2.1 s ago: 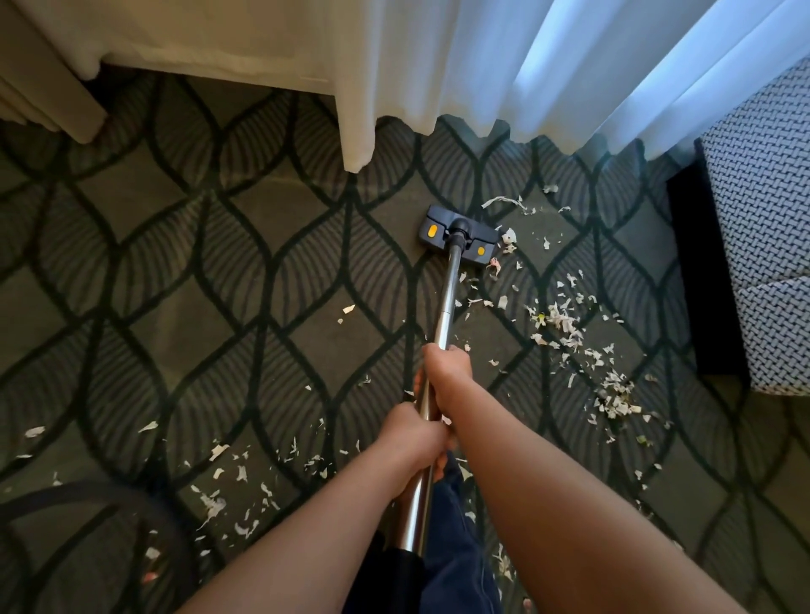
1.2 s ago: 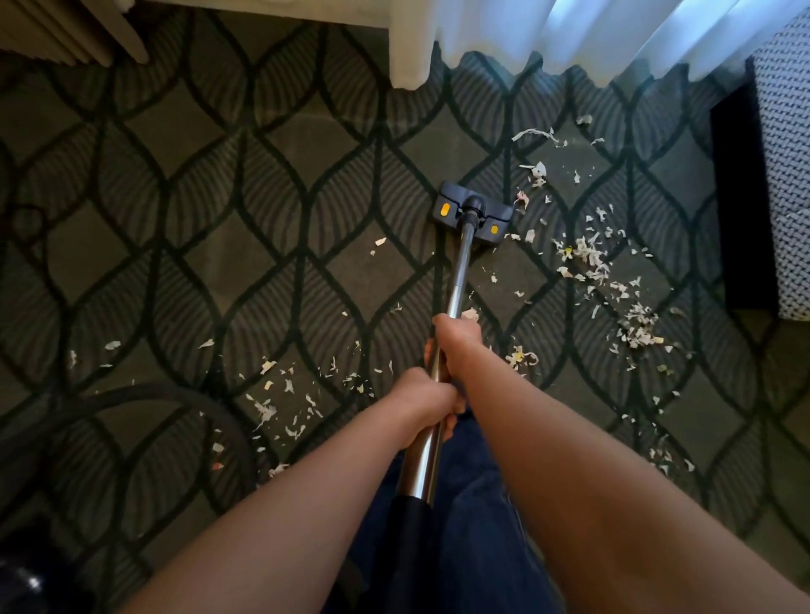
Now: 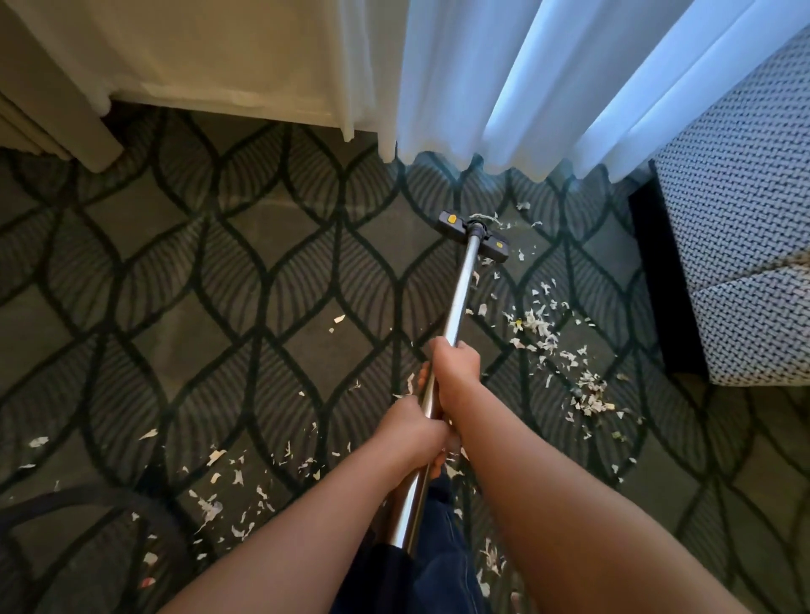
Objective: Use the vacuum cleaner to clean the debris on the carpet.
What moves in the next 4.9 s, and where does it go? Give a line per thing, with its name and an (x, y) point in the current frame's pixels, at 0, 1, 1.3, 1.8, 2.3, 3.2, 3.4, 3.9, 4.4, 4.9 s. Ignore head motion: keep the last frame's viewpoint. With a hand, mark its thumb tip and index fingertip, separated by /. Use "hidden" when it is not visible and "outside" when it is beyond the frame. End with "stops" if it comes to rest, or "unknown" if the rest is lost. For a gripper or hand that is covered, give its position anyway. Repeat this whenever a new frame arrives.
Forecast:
vacuum cleaner with metal wand and black floor head: (451, 333) (552, 220) (545, 225) (531, 239) (506, 248) (493, 301) (488, 322) (463, 371) (434, 406) (451, 396)
left hand: (450, 432)/(447, 420) (551, 271)/(543, 268) (547, 275)/(542, 270) (530, 292)/(524, 284) (508, 305)/(503, 296) (499, 368)/(499, 367) (493, 393)/(494, 393) (460, 457)/(465, 460) (422, 509)/(426, 510) (440, 501)/(442, 503)
right hand: (435, 348)/(435, 348) (535, 234)/(534, 236) (528, 242)/(524, 245) (514, 255)/(512, 258) (489, 264)/(487, 269) (476, 318)/(475, 319) (472, 336)/(474, 340) (446, 383)/(448, 389) (416, 415)/(416, 424) (434, 405)/(432, 407)

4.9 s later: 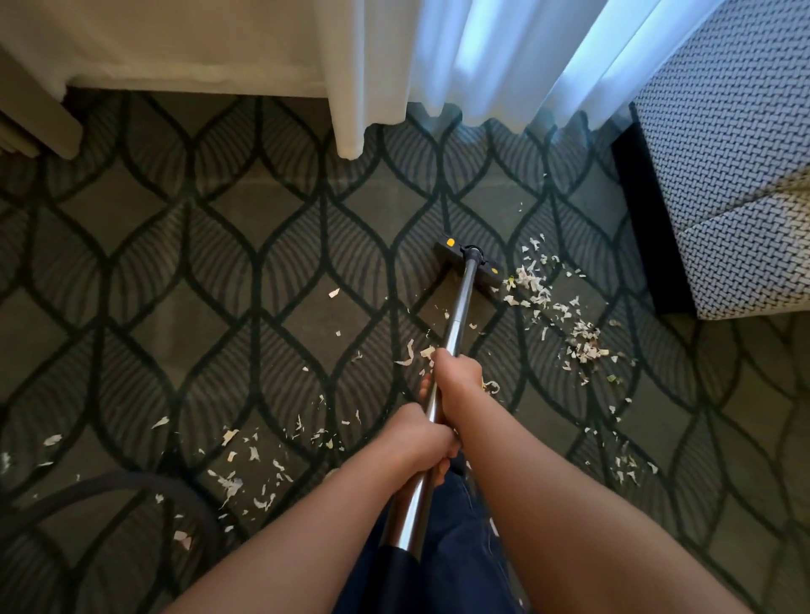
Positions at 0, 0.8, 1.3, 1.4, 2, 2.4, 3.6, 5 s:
vacuum cleaner with metal wand and black floor head: (451, 346) (572, 222) (588, 183) (586, 184) (568, 205) (554, 233) (579, 346) (486, 485)
left hand: (450, 440)/(451, 442) (568, 292)/(562, 285) (594, 235)/(587, 233) (592, 232)/(587, 231) (576, 251)/(570, 251) (558, 286)/(558, 287) (600, 425)/(599, 421) (489, 606)/(487, 594)
right hand: (435, 358)/(434, 361) (548, 238)/(545, 240) (566, 200)/(567, 201) (565, 200)/(565, 202) (549, 221)/(548, 222) (535, 248)/(534, 252) (556, 356)/(553, 361) (468, 490)/(469, 493)

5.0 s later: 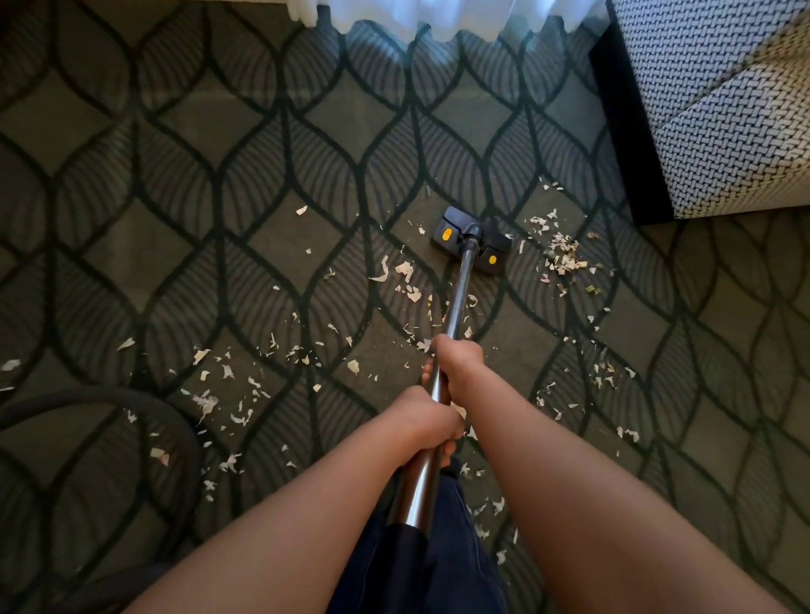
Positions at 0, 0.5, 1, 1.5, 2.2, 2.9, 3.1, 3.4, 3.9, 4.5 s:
vacuum cleaner with metal wand and black floor head: (451, 332) (474, 319) (587, 252) (619, 212) (598, 245) (559, 309) (537, 329) (511, 357) (485, 385) (543, 353)
left hand: (452, 431)/(451, 424) (463, 426)/(465, 418) (582, 342)/(575, 330) (631, 281)/(626, 276) (610, 316)/(597, 309) (564, 393)/(554, 382) (539, 418)/(530, 405) (511, 455)/(500, 436) (478, 493)/(472, 474) (529, 461)/(523, 443)
right hand: (434, 346)/(436, 352) (451, 329)/(454, 334) (560, 265)/(558, 269) (596, 226)/(591, 230) (578, 255)/(573, 261) (539, 319)/(536, 321) (514, 338)/(514, 342) (493, 365)/(494, 367) (464, 393)/(464, 393) (519, 361)/(517, 361)

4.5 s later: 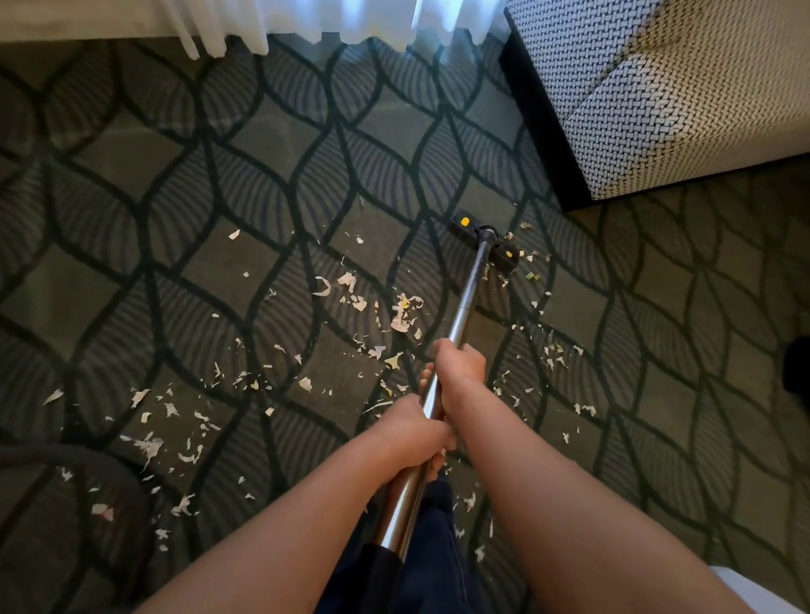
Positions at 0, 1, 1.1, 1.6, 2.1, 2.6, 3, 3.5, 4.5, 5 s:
vacuum cleaner with metal wand and black floor head: (456, 337) (570, 240) (565, 246) (570, 248) (564, 285) (544, 321) (525, 346) (504, 371) (472, 426) (485, 429)
left hand: (447, 442)/(443, 426) (578, 302)/(568, 290) (575, 307)/(564, 295) (587, 309)/(572, 302) (590, 356)/(570, 346) (567, 402)/(552, 396) (541, 436)/(533, 426) (516, 471)/(511, 460) (484, 538)/(475, 523) (490, 548)/(482, 530)
right hand: (439, 349)/(440, 349) (550, 253)/(547, 259) (545, 257)/(544, 262) (551, 263)/(548, 268) (544, 297)/(538, 305) (528, 332)/(523, 338) (507, 357)/(503, 361) (484, 382)/(481, 386) (456, 433)/(452, 435) (465, 436)/(461, 431)

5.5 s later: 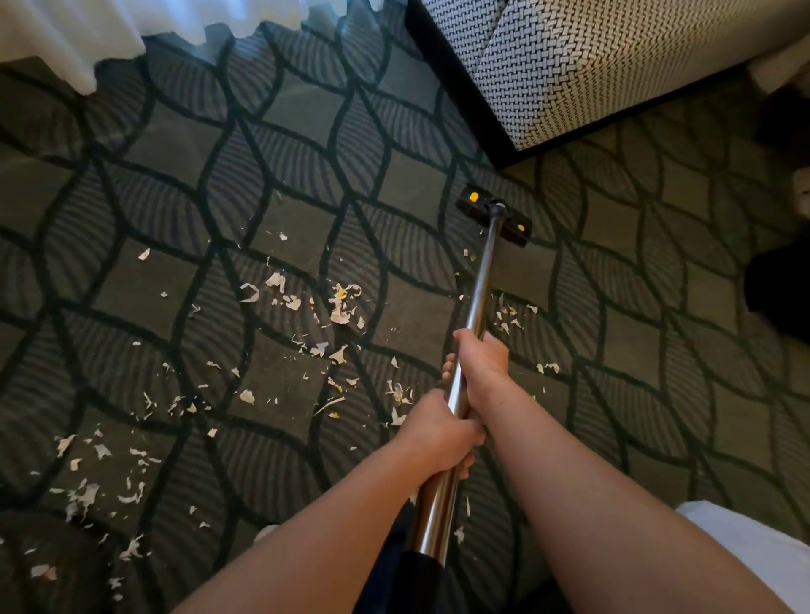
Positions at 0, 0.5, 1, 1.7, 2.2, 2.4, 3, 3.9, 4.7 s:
vacuum cleaner with metal wand and black floor head: (475, 327) (508, 296) (502, 319) (446, 405) (433, 424) (418, 443) (360, 528) (473, 487) (518, 451)
left hand: (480, 430)/(474, 417) (522, 376)/(517, 361) (521, 403)/(512, 387) (452, 520)/(442, 494) (431, 544)/(421, 514) (416, 567)/(408, 537) outside outside/(457, 606) (517, 566)/(505, 541)
right hand: (458, 335)/(459, 335) (489, 309)/(487, 312) (484, 329)/(483, 333) (430, 415)/(432, 415) (417, 429)/(419, 430) (403, 446)/(404, 450) (343, 526)/(350, 521) (453, 484)/(455, 475) (497, 453)/(495, 452)

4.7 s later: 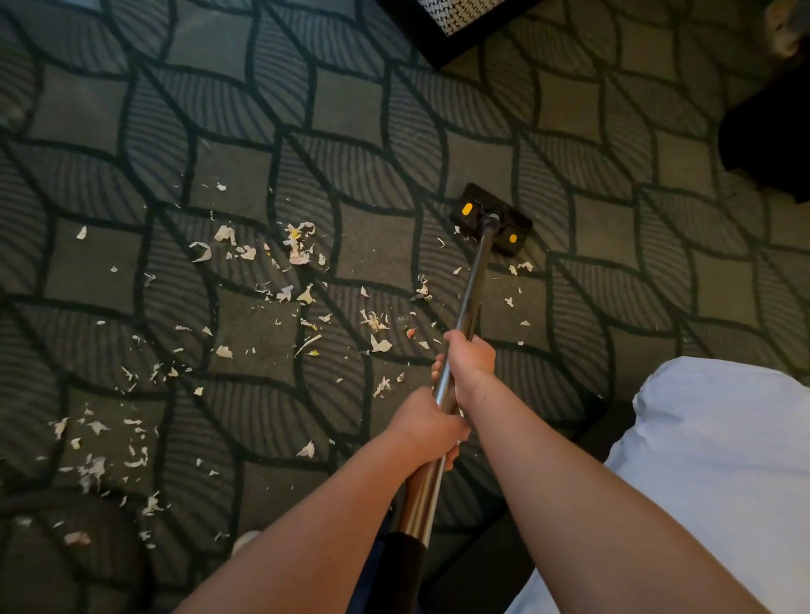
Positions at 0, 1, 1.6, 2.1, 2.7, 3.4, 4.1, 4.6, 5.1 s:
vacuum cleaner with metal wand and black floor head: (464, 327) (371, 426) (306, 511) (265, 577) (295, 558) (520, 388) (506, 391) (465, 447) (439, 489)
left hand: (467, 424)/(456, 407) (359, 556)/(355, 528) outside outside outside (504, 509)/(502, 496) (497, 500)/(495, 483) (445, 575)/(442, 549) outside/(401, 601)
right hand: (448, 336)/(451, 338) (360, 430)/(366, 429) (299, 510)/(308, 509) (256, 576)/(274, 564) (294, 541)/(311, 526) (499, 388)/(498, 387) (487, 394)/(485, 395) (447, 446)/(450, 445) (420, 484)/(425, 481)

